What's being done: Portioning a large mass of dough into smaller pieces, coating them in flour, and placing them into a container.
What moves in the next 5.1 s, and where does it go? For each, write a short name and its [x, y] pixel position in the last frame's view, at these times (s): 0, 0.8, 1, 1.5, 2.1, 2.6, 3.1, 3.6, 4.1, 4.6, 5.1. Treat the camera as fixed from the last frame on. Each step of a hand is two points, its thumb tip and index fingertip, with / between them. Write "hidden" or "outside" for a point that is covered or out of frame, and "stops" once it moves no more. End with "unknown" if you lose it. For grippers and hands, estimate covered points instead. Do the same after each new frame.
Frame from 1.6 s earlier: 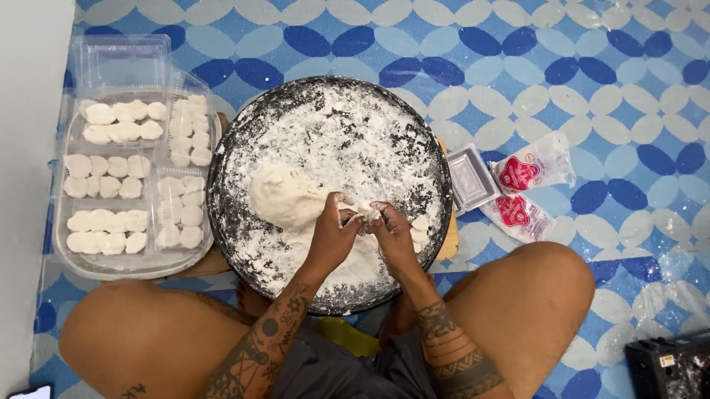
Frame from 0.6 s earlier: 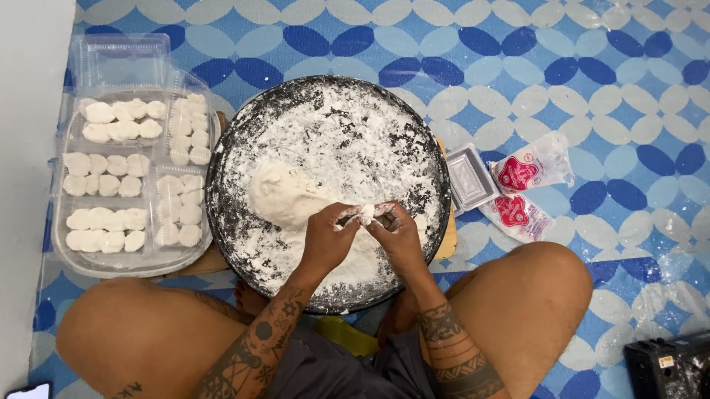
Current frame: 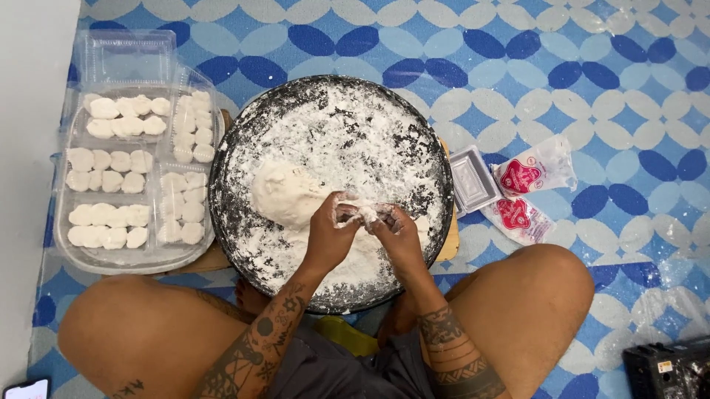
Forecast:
small dough piece: [367, 212] [368, 215] [373, 215] [365, 214] [368, 216] [373, 212] [373, 214] [373, 217] [428, 213] stops
left hand: [361, 221]/[359, 200] [358, 218]/[365, 211] [360, 220]/[369, 214] [356, 216]/[358, 211] [361, 210]/[365, 217] [372, 220]/[366, 203] [363, 215]/[364, 216] [364, 215]/[363, 216] [323, 191]/[313, 181] [277, 198]/[267, 179] [287, 200]/[275, 182]
right hand: [372, 223]/[372, 208] [373, 224]/[371, 209] [380, 222]/[378, 206] [365, 222]/[366, 210] [378, 219]/[370, 224] [380, 220]/[379, 210] [378, 222]/[377, 208] [372, 227]/[371, 214] [429, 220]/[441, 204] [374, 220]/[385, 199] [328, 217]/[322, 195]

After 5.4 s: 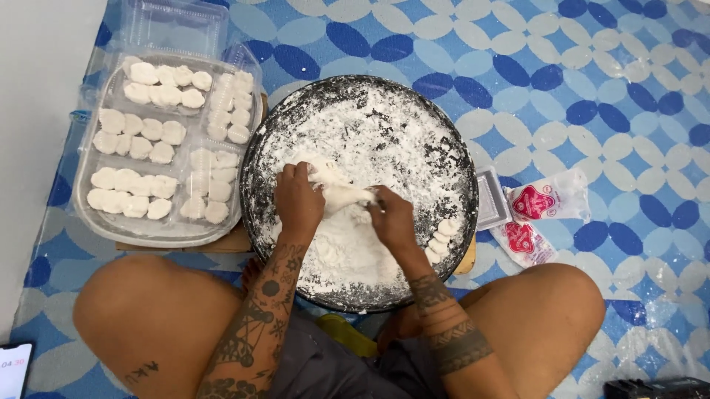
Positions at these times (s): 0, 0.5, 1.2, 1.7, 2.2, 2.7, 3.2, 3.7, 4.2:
small dough piece: hidden hidden [350, 196] [408, 238] [418, 222] [391, 223] [384, 215] [429, 219] [412, 228]
left hand: [319, 189]/[308, 171] [296, 168]/[272, 168] [334, 202]/[336, 188] [333, 188]/[330, 176] [363, 202]/[343, 170] [385, 220]/[384, 218] [376, 213]/[374, 203] [312, 184]/[296, 166] [325, 184]/[306, 165]
right hand: [364, 205]/[364, 192] [375, 206]/[373, 193] [351, 199]/[351, 196] [402, 250]/[396, 240] [430, 232]/[419, 209] [385, 236]/[396, 209] [396, 231]/[390, 222] [431, 232]/[424, 214] [407, 250]/[412, 232]

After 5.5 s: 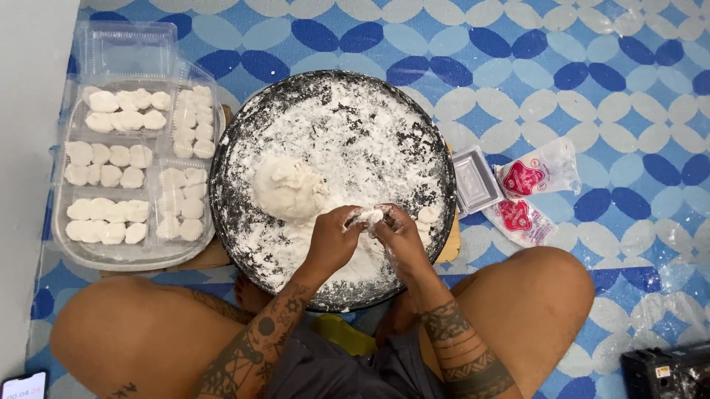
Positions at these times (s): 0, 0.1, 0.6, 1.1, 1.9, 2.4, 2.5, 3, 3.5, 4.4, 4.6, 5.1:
left hand: [363, 224]/[367, 216] [367, 222]/[370, 214] [364, 219]/[355, 212] [359, 218]/[365, 217] [362, 223]/[362, 212] [361, 220]/[362, 207] [365, 220]/[362, 210] [381, 244]/[375, 215] [367, 219]/[360, 218] [371, 224]/[371, 214] [365, 219]/[367, 213] [371, 221]/[362, 215]
right hand: [375, 224]/[373, 210] [388, 225]/[384, 212] [368, 220]/[364, 208] [373, 224]/[369, 213] [375, 225]/[378, 200] [366, 220]/[370, 203] [367, 215]/[366, 205] [391, 219]/[390, 201] [370, 219]/[367, 211] [388, 211]/[397, 211] [384, 215]/[371, 212] [389, 209]/[378, 210]

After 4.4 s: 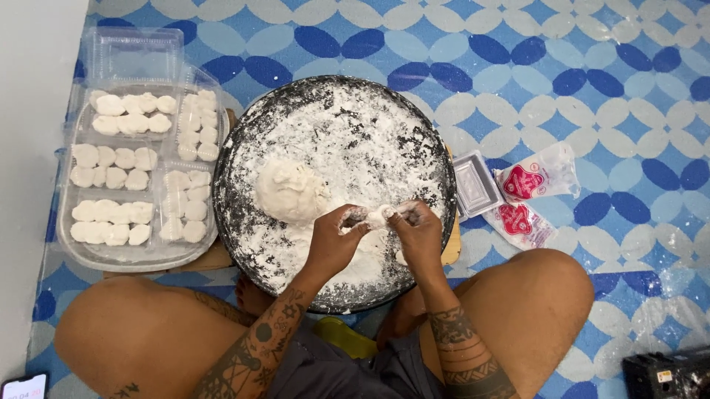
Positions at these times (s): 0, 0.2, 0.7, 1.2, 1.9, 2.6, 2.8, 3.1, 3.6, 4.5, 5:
left hand: [371, 225]/[371, 215] [364, 220]/[367, 214] [370, 222]/[361, 216] [369, 227]/[367, 209] [371, 223]/[366, 211] [366, 220]/[360, 214] [365, 217]/[364, 213] [360, 216]/[362, 207] [360, 213]/[360, 212] [371, 223]/[369, 205] [376, 229]/[375, 221]
right hand: [388, 212]/[397, 213] [384, 216]/[371, 214] [389, 210]/[377, 211] [370, 228]/[377, 212] [383, 226]/[381, 213] [377, 227]/[381, 206] [377, 227]/[382, 202] [382, 224]/[381, 197] [369, 225]/[375, 220] [394, 214]/[389, 207] [397, 220]/[392, 212]

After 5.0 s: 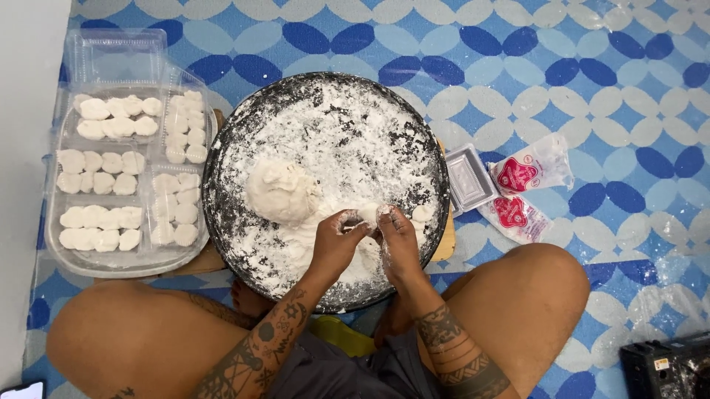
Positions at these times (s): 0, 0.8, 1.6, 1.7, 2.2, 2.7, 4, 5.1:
small dough piece: [371, 215] [368, 213] [423, 205] stops
small dough piece: hidden hidden hidden hidden hidden [335, 213] [356, 213] [381, 224]
left hand: [370, 228]/[368, 220] [351, 215]/[362, 210] [322, 189]/[310, 175] [302, 190]/[292, 172] [279, 185]/[262, 170] [321, 204]/[318, 189] [300, 183]/[297, 171] [343, 202]/[342, 190]
right hand: [391, 219]/[386, 210] [376, 217]/[379, 197] [427, 209]/[432, 203] [421, 212]/[425, 209] [390, 219]/[395, 200] [348, 221]/[348, 194] [366, 229]/[363, 200] [376, 237]/[378, 232]

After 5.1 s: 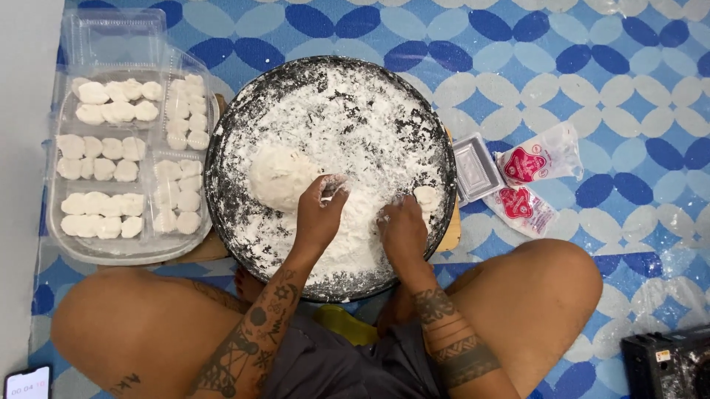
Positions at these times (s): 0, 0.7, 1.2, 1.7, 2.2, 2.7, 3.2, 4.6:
small dough piece: [385, 213] [377, 209] [375, 214] [371, 205] [373, 205] [364, 206] [368, 204] [372, 211]
left hand: [347, 190]/[346, 178] [345, 192]/[344, 182] [344, 193]/[343, 183] [362, 210]/[362, 196] [367, 221]/[365, 202] [349, 209]/[353, 199] [360, 214]/[365, 204] [373, 224]/[378, 201]
right hand: [380, 225]/[382, 221] [381, 219]/[377, 200] [374, 231]/[373, 211] [376, 218]/[377, 202] [380, 215]/[379, 209] [366, 227]/[361, 219] [377, 210]/[378, 204] [390, 202]/[390, 191]

